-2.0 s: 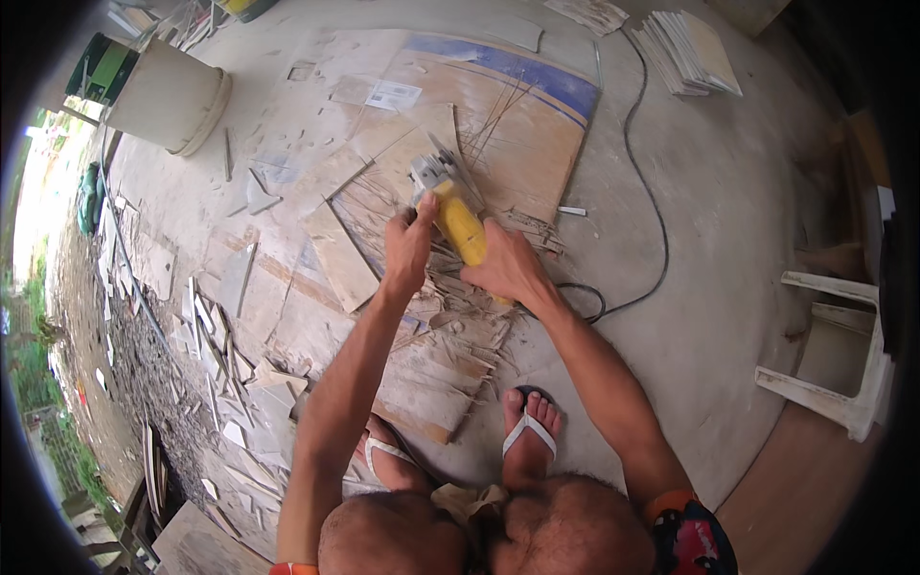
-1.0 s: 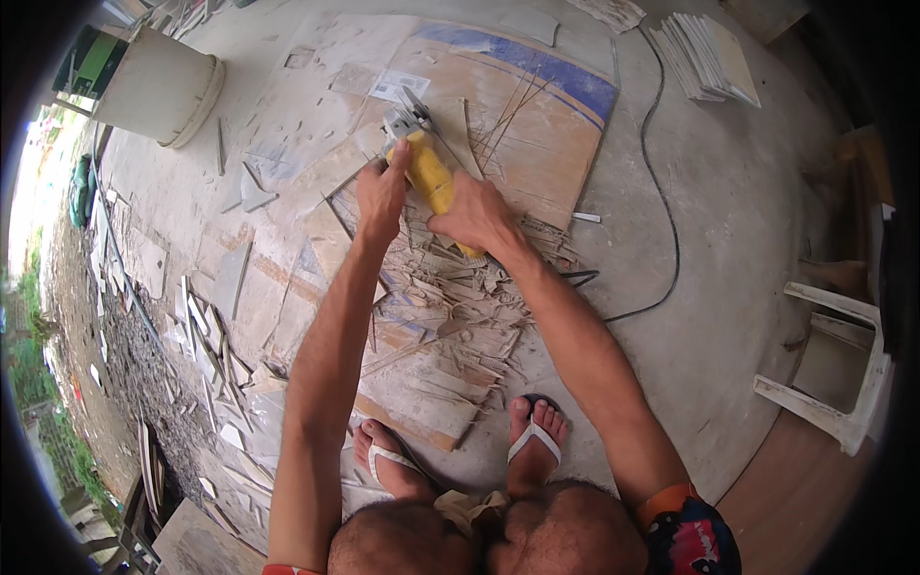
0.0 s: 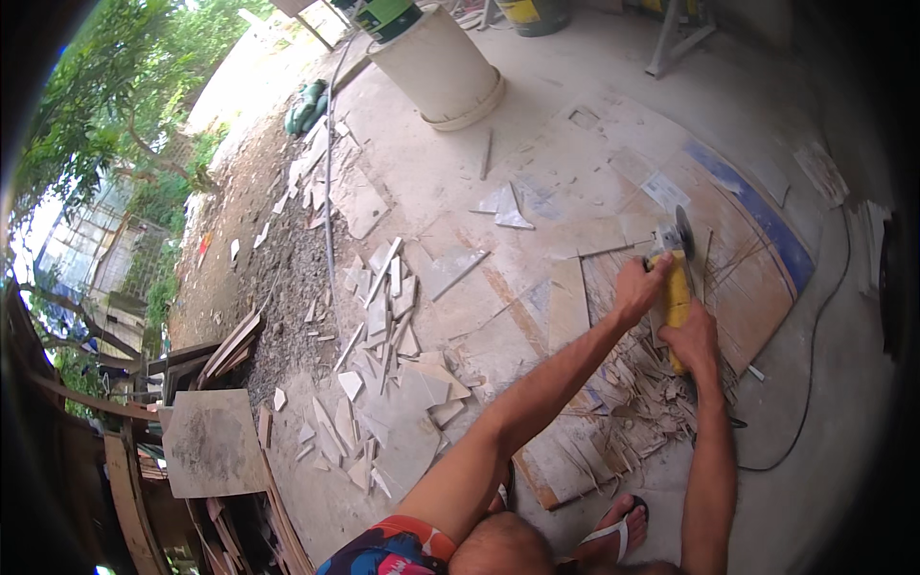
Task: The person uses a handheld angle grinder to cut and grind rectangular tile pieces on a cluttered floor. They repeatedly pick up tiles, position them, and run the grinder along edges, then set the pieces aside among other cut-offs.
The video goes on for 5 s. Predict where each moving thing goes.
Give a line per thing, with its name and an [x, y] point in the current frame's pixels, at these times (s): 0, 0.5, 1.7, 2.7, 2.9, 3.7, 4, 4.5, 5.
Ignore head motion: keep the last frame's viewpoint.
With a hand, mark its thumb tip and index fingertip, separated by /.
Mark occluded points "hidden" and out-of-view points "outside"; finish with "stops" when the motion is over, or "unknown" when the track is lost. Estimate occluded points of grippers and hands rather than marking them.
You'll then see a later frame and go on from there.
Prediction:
yellow angle grinder: [676, 287] [685, 288] [668, 293] [672, 309] [674, 322] [686, 328] [684, 331] [680, 331] [675, 333]
left hand: [669, 254]/[650, 274] [678, 250]/[656, 267] [661, 256]/[642, 287] [665, 273]/[642, 299] [669, 283]/[646, 308] [683, 294]/[652, 307] [680, 299]/[653, 311] [677, 299]/[653, 315] [671, 298]/[646, 316]
right hand: [663, 330]/[683, 313] [668, 327]/[682, 305] [658, 339]/[677, 329] [659, 358]/[681, 346] [660, 366]/[684, 354] [666, 370]/[683, 348] [668, 375]/[688, 358] [664, 377]/[687, 360] [660, 380]/[685, 365]

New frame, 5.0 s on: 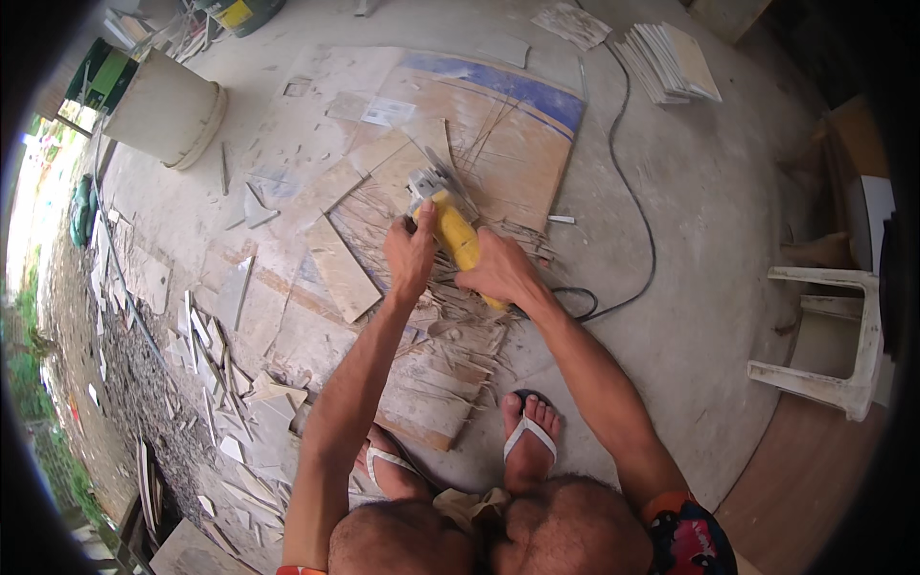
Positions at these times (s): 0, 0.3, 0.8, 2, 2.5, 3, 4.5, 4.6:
yellow angle grinder: [454, 229] [458, 231] [467, 242] [466, 242] [479, 256] [474, 258] [475, 266] [474, 266]
left hand: [429, 200]/[421, 229] [436, 202]/[424, 233] [441, 212]/[433, 242] [442, 213]/[432, 243] [456, 228]/[442, 259] [451, 228]/[439, 250] [454, 237]/[436, 265] [455, 239]/[435, 267]
right hand: [464, 278]/[484, 252] [466, 280]/[487, 254] [478, 292]/[497, 265] [477, 294]/[498, 266] [487, 305]/[505, 277] [485, 304]/[503, 276] [485, 311]/[502, 285] [485, 312]/[502, 286]

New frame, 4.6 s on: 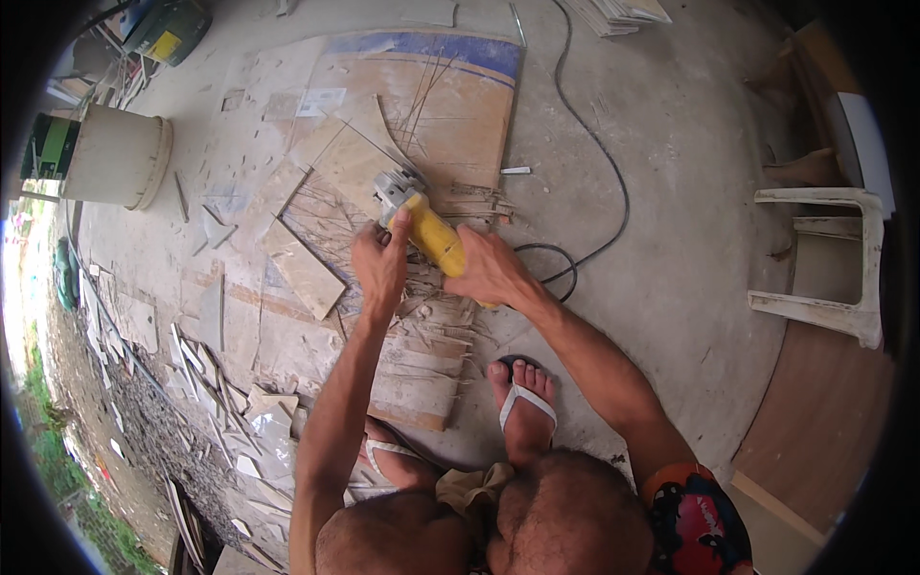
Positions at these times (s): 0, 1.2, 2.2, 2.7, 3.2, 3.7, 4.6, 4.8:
yellow angle grinder: [433, 234] [443, 233] [496, 184] [552, 123] [541, 139] [553, 139] [545, 154] [545, 154]
rectangular beige tile: [356, 165] [356, 165] [356, 165] [371, 166] [364, 166] [347, 209] [342, 255] [388, 216]
left hand: [405, 210]/[394, 243] [420, 213]/[401, 231] [498, 226]/[488, 231] [404, 205]/[372, 214] [385, 201]/[379, 209] [373, 264]/[377, 245] [388, 317]/[406, 276] [419, 293]/[425, 266]
right hand: [452, 280]/[466, 249] [453, 279]/[461, 244] [513, 236]/[528, 198] [537, 170]/[576, 141] [533, 185]/[570, 149] [556, 198]/[586, 158] [439, 310]/[455, 236] [452, 318]/[465, 256]

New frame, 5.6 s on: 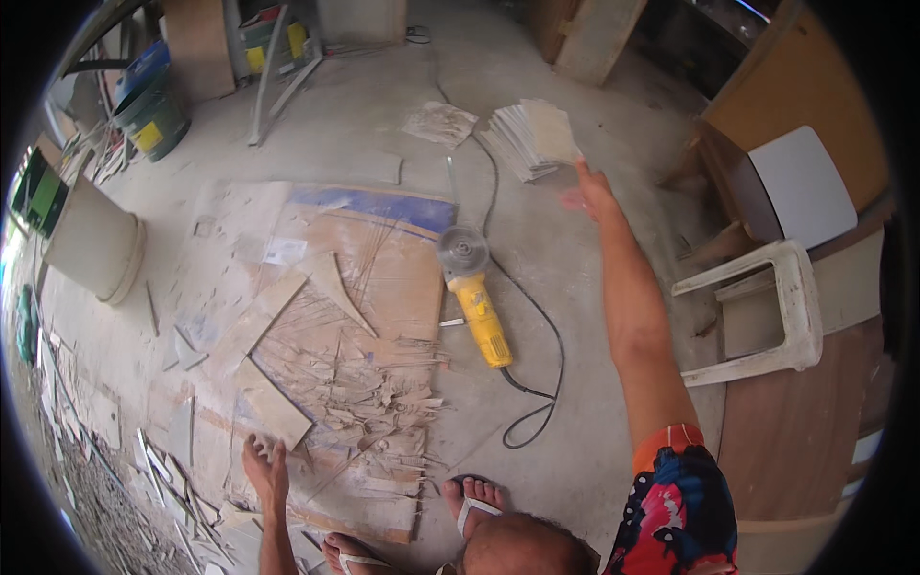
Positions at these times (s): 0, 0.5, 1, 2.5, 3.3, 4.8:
yellow angle grinder: [476, 306] [476, 306] [476, 306] [476, 306] [501, 291] [475, 294]
U-shaped beige tile offcut: [272, 402] [259, 380] [242, 395] [195, 530] stops
irregular gray tile: outside outside outside [293, 571] [182, 557] [308, 344]
left hand: [280, 443]/[252, 432] [311, 384]/[260, 385] [275, 400]/[240, 398] outside [226, 571]/[191, 563] [316, 386]/[277, 330]
right hand: [582, 158]/[589, 174] [489, 421]/[494, 396] [453, 469]/[456, 444] [460, 456]/[465, 432] [524, 322]/[541, 297] [480, 329]/[508, 311]

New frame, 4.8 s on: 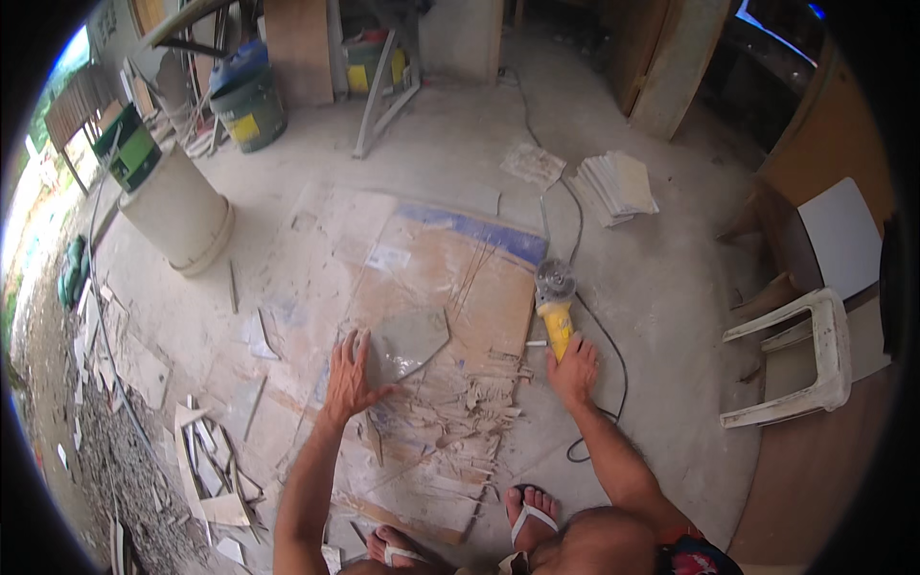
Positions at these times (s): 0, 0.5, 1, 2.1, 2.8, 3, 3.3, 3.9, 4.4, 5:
yellow angle grinder: [556, 319] [566, 315] [518, 329] [414, 385] [421, 353] stops
irregular gray tile: [405, 342] [384, 340] stops
left hand: [399, 385]/[372, 326] [361, 372]/[364, 336] [411, 387]/[403, 353] [368, 369]/[420, 368] [409, 336]/[404, 352] [409, 337]/[404, 351] [409, 336]/[405, 346] [407, 337]/[402, 351] stops
right hand: [554, 352]/[581, 339] [556, 350]/[580, 331] [527, 351]/[528, 346] [422, 432]/[438, 403] [422, 393]/[441, 371] stops

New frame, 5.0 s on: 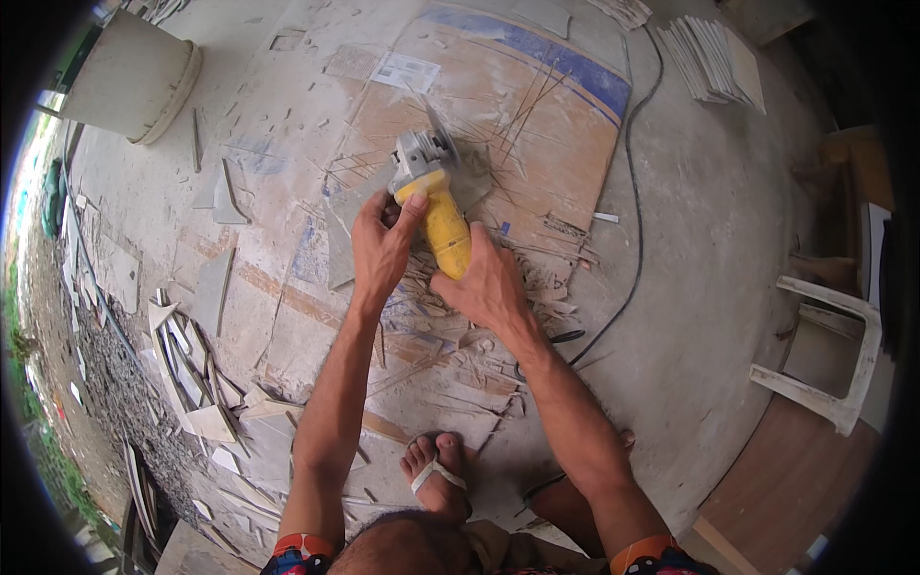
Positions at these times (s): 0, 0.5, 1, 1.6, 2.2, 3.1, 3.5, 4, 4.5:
yellow angle grinder: [441, 217] [447, 227] [452, 234] [454, 238] [451, 238] [462, 257] [464, 263] [464, 260] [436, 198]
left hand: [423, 192]/[410, 210] [429, 203]/[415, 217] [436, 211]/[420, 221] [434, 210]/[422, 220] [432, 215]/[417, 223] [442, 235]/[424, 230] [446, 242]/[425, 237] [442, 236]/[423, 239] [412, 170]/[398, 194]
right hand: [440, 273]/[469, 240] [447, 282]/[475, 252] [451, 288]/[479, 259] [451, 292]/[480, 261] [450, 294]/[477, 264] [460, 311]/[487, 284] [464, 318]/[489, 291] [461, 314]/[488, 281] [434, 257]/[462, 228]

